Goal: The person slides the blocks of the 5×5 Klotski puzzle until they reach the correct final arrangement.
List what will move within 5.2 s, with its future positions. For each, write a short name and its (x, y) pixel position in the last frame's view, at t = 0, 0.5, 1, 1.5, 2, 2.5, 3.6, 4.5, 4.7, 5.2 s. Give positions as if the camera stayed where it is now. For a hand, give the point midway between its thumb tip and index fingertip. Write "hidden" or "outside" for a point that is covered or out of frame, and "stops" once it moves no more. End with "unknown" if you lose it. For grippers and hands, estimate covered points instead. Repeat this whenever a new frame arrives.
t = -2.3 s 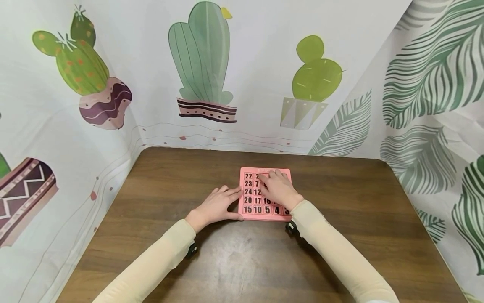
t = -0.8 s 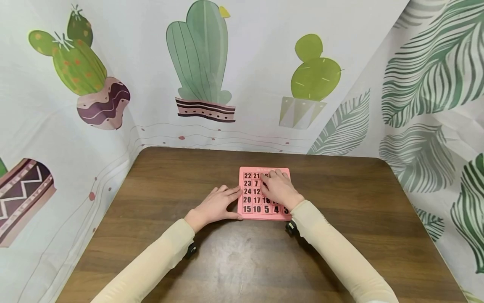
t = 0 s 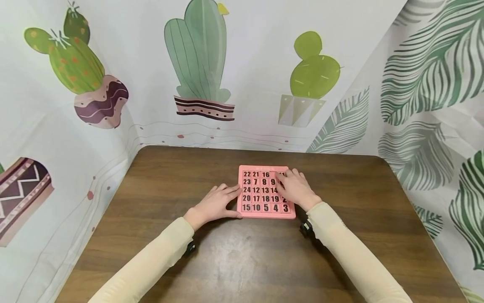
right hand: (277, 179) (278, 180) (269, 179) (273, 178) (288, 180) (287, 184) (287, 189) (286, 182) (285, 182) (285, 192)

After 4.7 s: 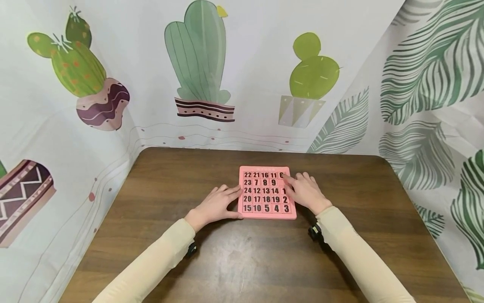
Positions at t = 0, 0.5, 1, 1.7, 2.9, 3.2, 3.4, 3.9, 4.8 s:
right hand: (285, 182) (285, 192) (286, 199) (285, 195) (288, 206) (290, 211) (290, 209) (289, 204) (288, 199)

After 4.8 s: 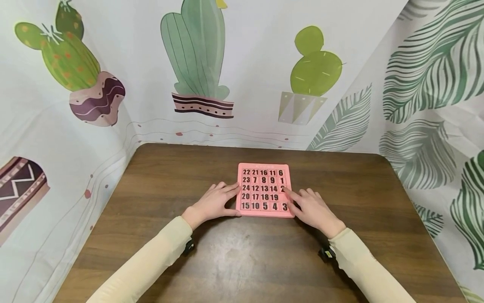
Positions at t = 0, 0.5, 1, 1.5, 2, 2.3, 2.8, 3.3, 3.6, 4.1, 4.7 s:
pink tile number 3: (285, 207) (285, 207) (285, 207) (284, 206) (284, 200) stops
pink tile number 4: (275, 206) (275, 206) (275, 206) (275, 206) (275, 206) (275, 206) (275, 206) (275, 206) (278, 206) (285, 206) (285, 206)
right hand: (287, 198) (289, 210) (291, 217) (291, 217) (290, 211) (290, 208) (286, 210) (278, 219) (281, 219) (289, 219) (282, 219)

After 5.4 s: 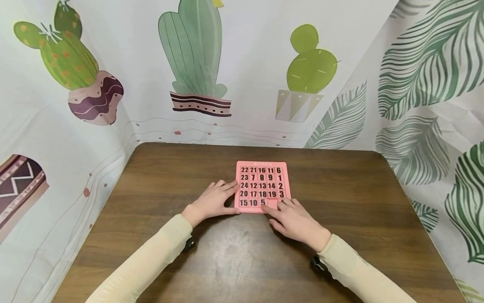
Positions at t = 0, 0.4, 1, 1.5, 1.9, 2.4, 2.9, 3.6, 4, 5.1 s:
pink tile number 10: (253, 203) (253, 203) (253, 203) (253, 203) (253, 203) (253, 203) (260, 203) stops
right hand: (267, 215) (270, 215) (278, 215) (275, 213) (265, 212) (258, 210) (265, 211) (267, 211) (255, 211) (258, 211)

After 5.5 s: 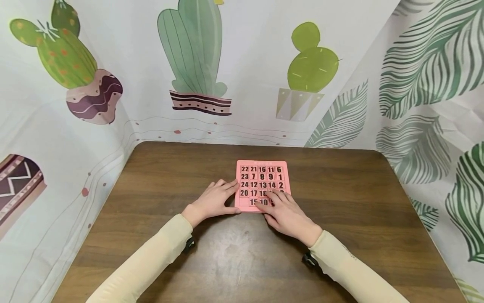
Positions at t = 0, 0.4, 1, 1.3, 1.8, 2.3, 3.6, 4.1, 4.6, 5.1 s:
right hand: (262, 210) (261, 210) (247, 199) (248, 199) (248, 201) (248, 209) (246, 192) (247, 197) stops

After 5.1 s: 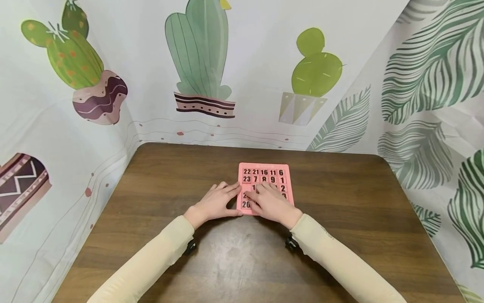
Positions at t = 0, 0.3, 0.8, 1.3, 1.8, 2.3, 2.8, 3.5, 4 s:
right hand: (248, 199) (248, 190) (250, 187) (249, 191) (250, 195) (251, 186) (249, 178) (249, 182) (249, 185)

